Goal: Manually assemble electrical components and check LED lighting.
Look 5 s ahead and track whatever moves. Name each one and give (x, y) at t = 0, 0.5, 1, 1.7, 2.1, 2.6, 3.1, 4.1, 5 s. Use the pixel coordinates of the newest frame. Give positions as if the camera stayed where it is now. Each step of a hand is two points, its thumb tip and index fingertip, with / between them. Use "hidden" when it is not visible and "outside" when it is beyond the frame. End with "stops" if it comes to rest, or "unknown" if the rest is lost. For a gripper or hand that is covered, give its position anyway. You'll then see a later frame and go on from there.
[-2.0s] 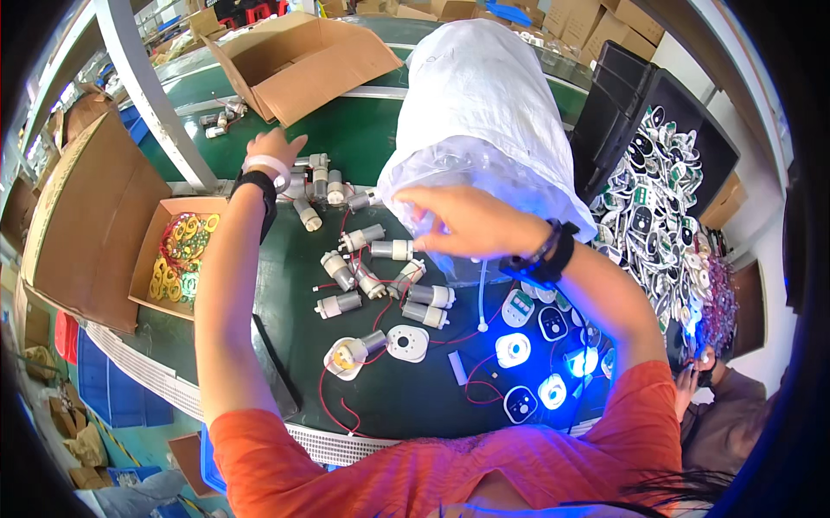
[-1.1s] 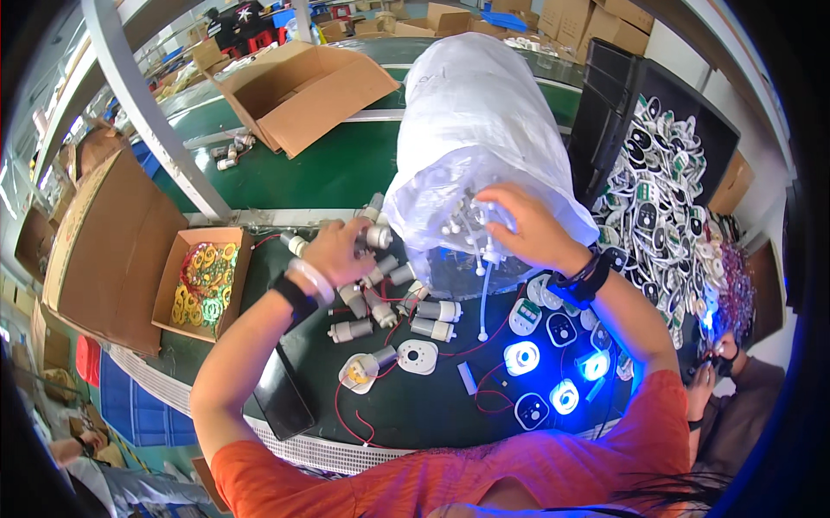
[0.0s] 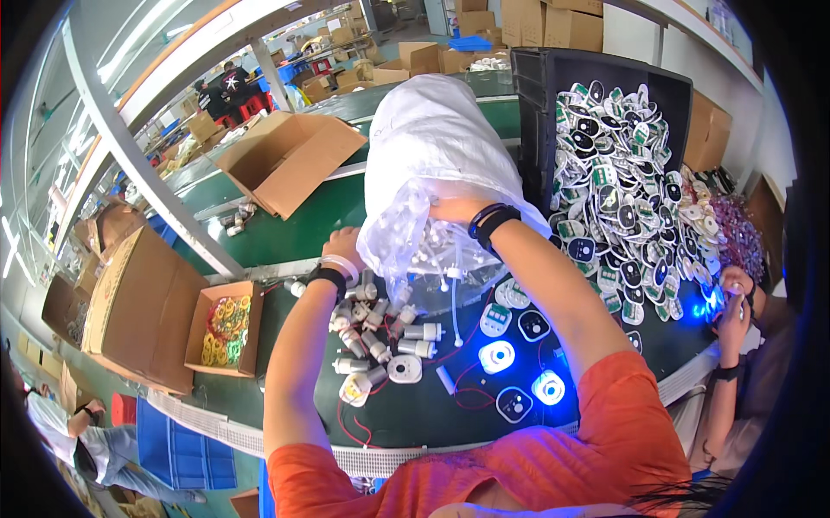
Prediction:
clear tube with white valve: hidden hidden hidden hidden (441, 345) (405, 364) (401, 405) (391, 436) (441, 468)
bunch of clear tubes with white valves: (436, 233) (439, 252) (439, 285) (450, 312) stops
left hand: (368, 256)/(359, 238) (366, 266)/(357, 245) (343, 293)/(343, 276) (427, 391)/(418, 357) (443, 355)/(442, 339) (412, 401)/(407, 401) (380, 420)/(382, 411) (360, 399)/(361, 390) (437, 450)/(437, 440)
right hand: (420, 203)/(427, 189) (438, 243)/(429, 220) (453, 324)/(438, 313) (499, 361)/(502, 354) (520, 359)/(521, 355) (515, 376)/(518, 370) (509, 387)/(510, 381) (535, 344)/(536, 337) (517, 400)/(512, 388)

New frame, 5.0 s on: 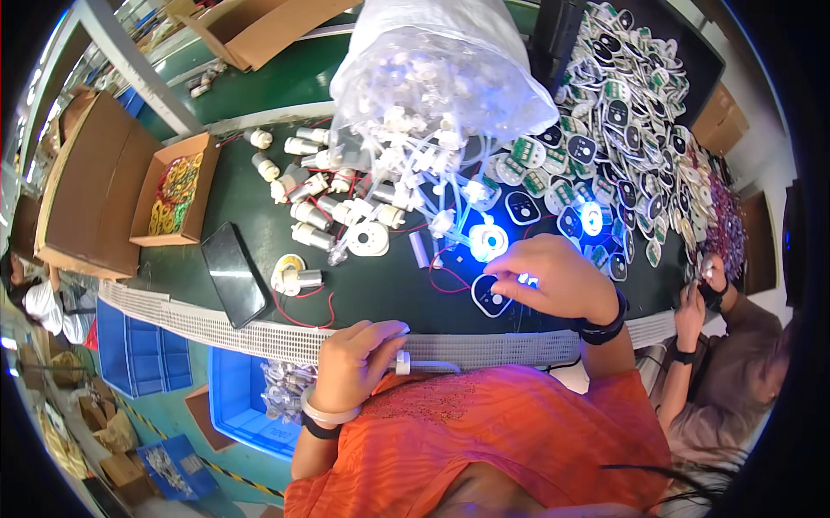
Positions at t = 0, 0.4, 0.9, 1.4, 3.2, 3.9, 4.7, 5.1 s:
small grey and white pump motor with red wires: (301, 278) (301, 278) (300, 251) (439, 283) (478, 311) (481, 316) (465, 316) (453, 330)
clear tube with white valve: (402, 364) (389, 375) (364, 382) (400, 376) (432, 363) (438, 369) (437, 364) (424, 367)
left hand: (399, 341)/(400, 327) (390, 353)/(390, 336) (361, 367)/(361, 351) (390, 343)/(386, 329) (431, 326)/(432, 315) (444, 335)/(440, 325) (433, 334)/(432, 323) (415, 351)/(415, 339)
right hand: (500, 289)/(495, 274) (361, 301)/(354, 283) (306, 270)/(301, 249) (454, 286)/(426, 288) (471, 334)/(454, 298) (476, 340)/(457, 312) (506, 337)/(475, 284) (517, 343)/(501, 342)

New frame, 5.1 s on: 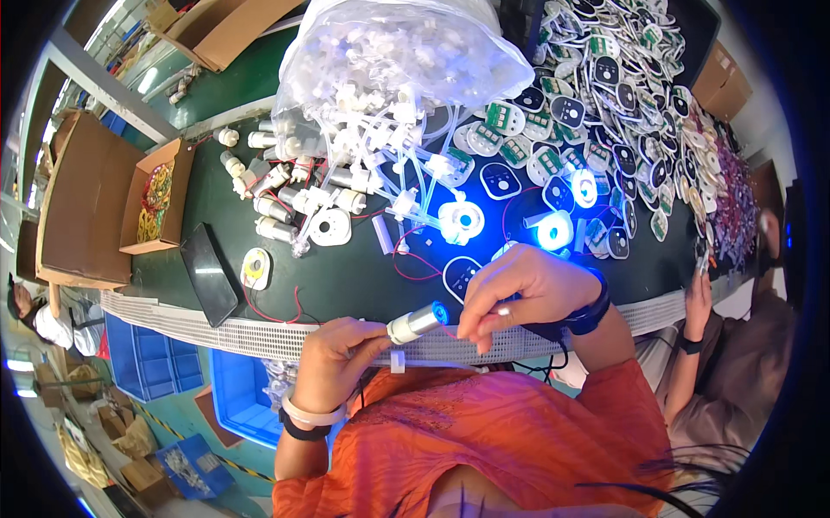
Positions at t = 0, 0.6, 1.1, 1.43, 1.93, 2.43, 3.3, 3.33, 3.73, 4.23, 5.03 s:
small grey and white pump motor with red wires: (418, 322) (439, 324) (445, 315) (432, 317) (431, 314) (433, 306) (431, 303) (431, 304) (436, 298) (440, 305) (441, 309)
black and white oval panel with green circuit board: (462, 277) (437, 258) (414, 241) (399, 230) (402, 291) (404, 286) (399, 279) (399, 280) (411, 284) (406, 272) (413, 278)
left hand: (386, 344)/(385, 331) (464, 285)/(465, 265) (428, 280)/(427, 262) (389, 258)/(389, 247) (419, 310)/(416, 268) (422, 302)/(417, 283) (415, 290)/(412, 286) (414, 291)/(411, 287) (416, 301)/(420, 277) (402, 288)/(399, 259) (406, 298)/(401, 272)
right hand: (487, 339)/(468, 337) (459, 307)/(421, 315) (456, 288)/(430, 293) (451, 301)/(437, 308) (432, 303)/(424, 305) (435, 291)/(425, 287) (430, 277)/(425, 270) (430, 278)/(425, 270) (434, 271)/(431, 265) (434, 283)/(439, 280) (433, 288)/(443, 284)

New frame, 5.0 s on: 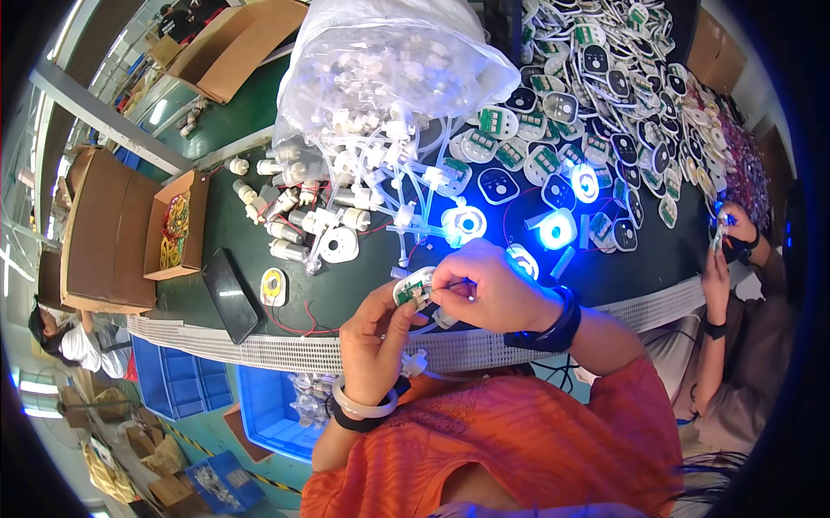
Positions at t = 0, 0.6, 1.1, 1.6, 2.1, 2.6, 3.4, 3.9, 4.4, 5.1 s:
small grey and white pump motor with red wires: (445, 316) (446, 315) (444, 311) (440, 313) (403, 292) (359, 289) (357, 298) (387, 306) (459, 326) (448, 345)
clear tube with white valve: (414, 364) (420, 360) (421, 360) (416, 364) (408, 368) (405, 362) (419, 362) (429, 298) (467, 346) (450, 344)
black and white oval panel with green circuit board: (415, 287) (417, 283) (420, 279) (413, 276) (378, 242) (314, 228) (308, 242) (368, 247) (458, 195) (442, 227)
left hand: (412, 307)/(407, 283) (414, 303)/(410, 279) (417, 300)/(412, 274) (403, 293)/(399, 265) (370, 256)/(369, 232) (310, 242)/(303, 222) (304, 256)/(296, 239) (355, 271)/(348, 240) (430, 203)/(436, 165) (429, 225)/(430, 182)
right hand: (436, 296)/(446, 292) (437, 287)/(444, 286) (439, 286)/(446, 285) (442, 296)/(435, 287) (463, 393)/(458, 388) (475, 371)/(461, 368) (488, 372)/(473, 366) (456, 240)/(437, 235) (479, 260)/(426, 263) (450, 298)/(429, 283)

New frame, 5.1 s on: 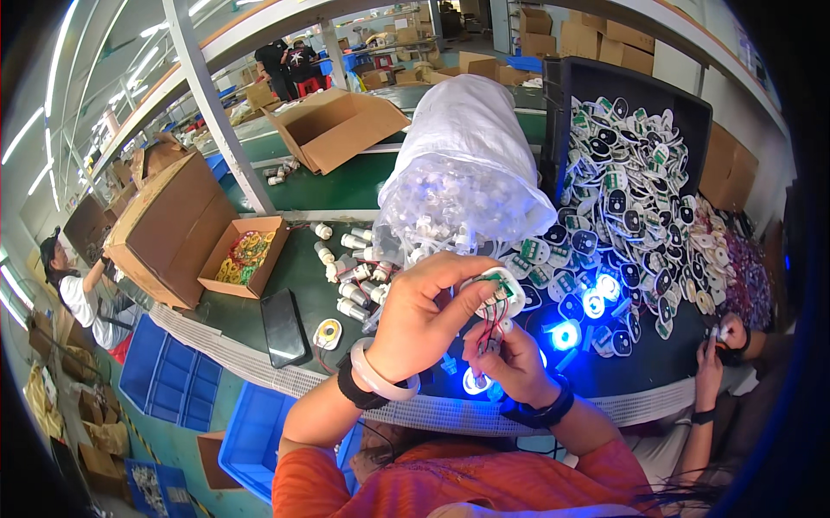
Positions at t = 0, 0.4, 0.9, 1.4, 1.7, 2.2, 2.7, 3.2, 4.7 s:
small grey and white pump motor with red wires: (482, 370) hidden hidden hidden hidden (466, 367) (353, 399) hidden hidden
clear tube with white valve: (480, 379) (491, 384) (491, 385) (489, 384) (485, 384) (481, 401) (392, 391) (247, 452) hidden
black and white oval panel with green circuit board: (494, 294) (500, 301) (500, 302) (501, 303) (501, 304) (460, 327) (277, 371) (204, 425) hidden
right hand: (484, 351)/(469, 345) (487, 353)/(469, 351) (482, 356)/(469, 352) (479, 358)/(466, 352) (480, 357)/(467, 354) (471, 382)/(459, 376) (470, 356)/(462, 339) (461, 372)/(455, 374) (476, 366)/(473, 359)

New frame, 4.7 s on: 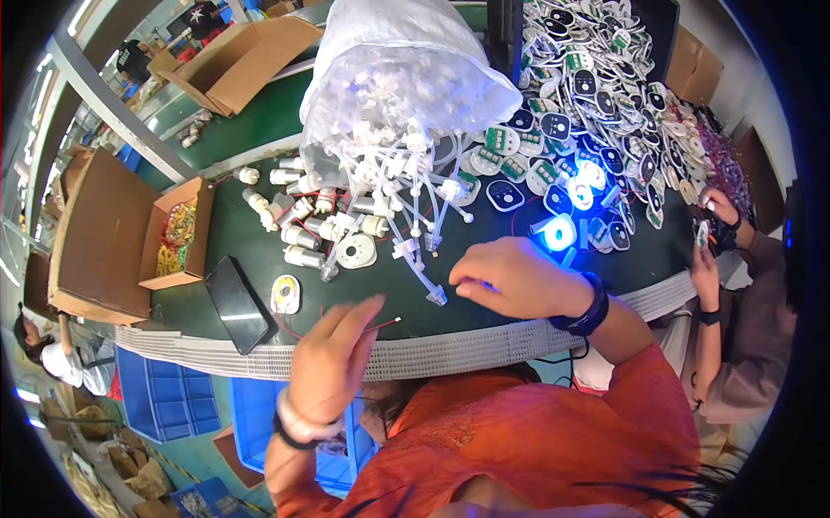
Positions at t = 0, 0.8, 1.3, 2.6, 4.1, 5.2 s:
clear tube with white valve: (407, 249) (407, 249) (436, 280) (447, 288) (452, 275) (453, 293)
small grey and white pump motor with red wires: (303, 258) (303, 258) (303, 258) (304, 242) (428, 313) (437, 325)
left hand: (369, 341)/(374, 305) (404, 300)/(403, 282) (413, 317)/(412, 302) (312, 253)/(299, 243) (432, 326)/(428, 295) (447, 341)/(439, 304)
right hand: (465, 291)/(460, 282) (454, 330)/(425, 271) (449, 315)/(446, 304) (457, 290)/(445, 281) (455, 306)/(455, 301) (456, 316)/(463, 311)

